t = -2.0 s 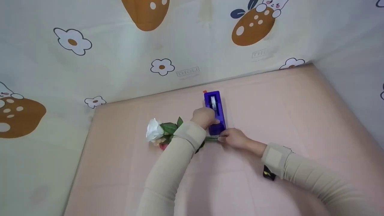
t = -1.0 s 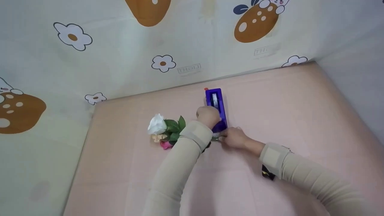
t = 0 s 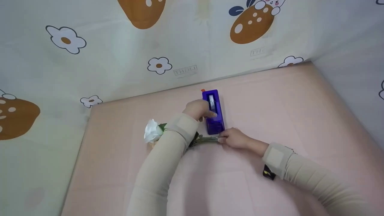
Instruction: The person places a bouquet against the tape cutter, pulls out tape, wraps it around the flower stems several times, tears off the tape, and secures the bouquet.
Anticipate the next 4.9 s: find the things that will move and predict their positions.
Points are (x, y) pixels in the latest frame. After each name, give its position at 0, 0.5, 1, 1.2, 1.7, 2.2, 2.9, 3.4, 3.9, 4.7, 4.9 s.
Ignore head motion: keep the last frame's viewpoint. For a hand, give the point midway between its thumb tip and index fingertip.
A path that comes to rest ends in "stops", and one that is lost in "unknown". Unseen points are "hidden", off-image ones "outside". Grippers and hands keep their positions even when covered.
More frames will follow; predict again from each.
bouquet of artificial roses: (160, 131) (173, 139) (173, 131) (173, 129) (175, 97) (172, 78) (166, 95) (169, 95) (166, 96) (169, 100) (173, 96)
left hand: (208, 118) (162, 83) (117, 92) (107, 97) (123, 107) (180, 110) (203, 115) (204, 116) (200, 117) (207, 123) (210, 125)
right hand: (216, 143) (216, 143) (219, 140) (221, 139) (224, 124) (213, 118) (206, 120) (211, 112) (209, 120) (213, 117) (211, 124)

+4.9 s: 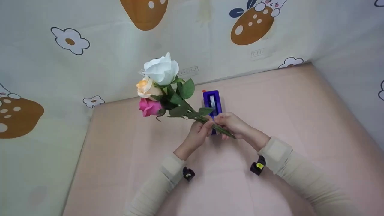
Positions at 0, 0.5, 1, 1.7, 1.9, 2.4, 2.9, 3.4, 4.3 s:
bouquet of artificial roses: (175, 96) (185, 104) (166, 115) (161, 121) (161, 122) (166, 106) (170, 107) (172, 107) (173, 104)
left hand: (211, 125) (216, 133) (211, 117) (204, 120) (205, 124) (206, 125) (211, 112) (208, 116) (208, 116)
right hand: (212, 124) (212, 133) (219, 113) (216, 115) (214, 121) (208, 130) (220, 112) (220, 116) (219, 116)

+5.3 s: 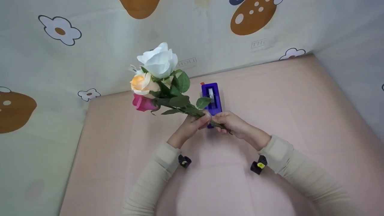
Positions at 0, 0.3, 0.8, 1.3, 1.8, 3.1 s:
bouquet of artificial roses: (172, 92) (177, 88) (171, 91) (179, 87) (179, 83) (149, 110)
left hand: (205, 122) (208, 123) (205, 121) (206, 121) (205, 117) (149, 133)
right hand: (209, 123) (211, 129) (210, 125) (213, 134) (210, 131) (294, 80)

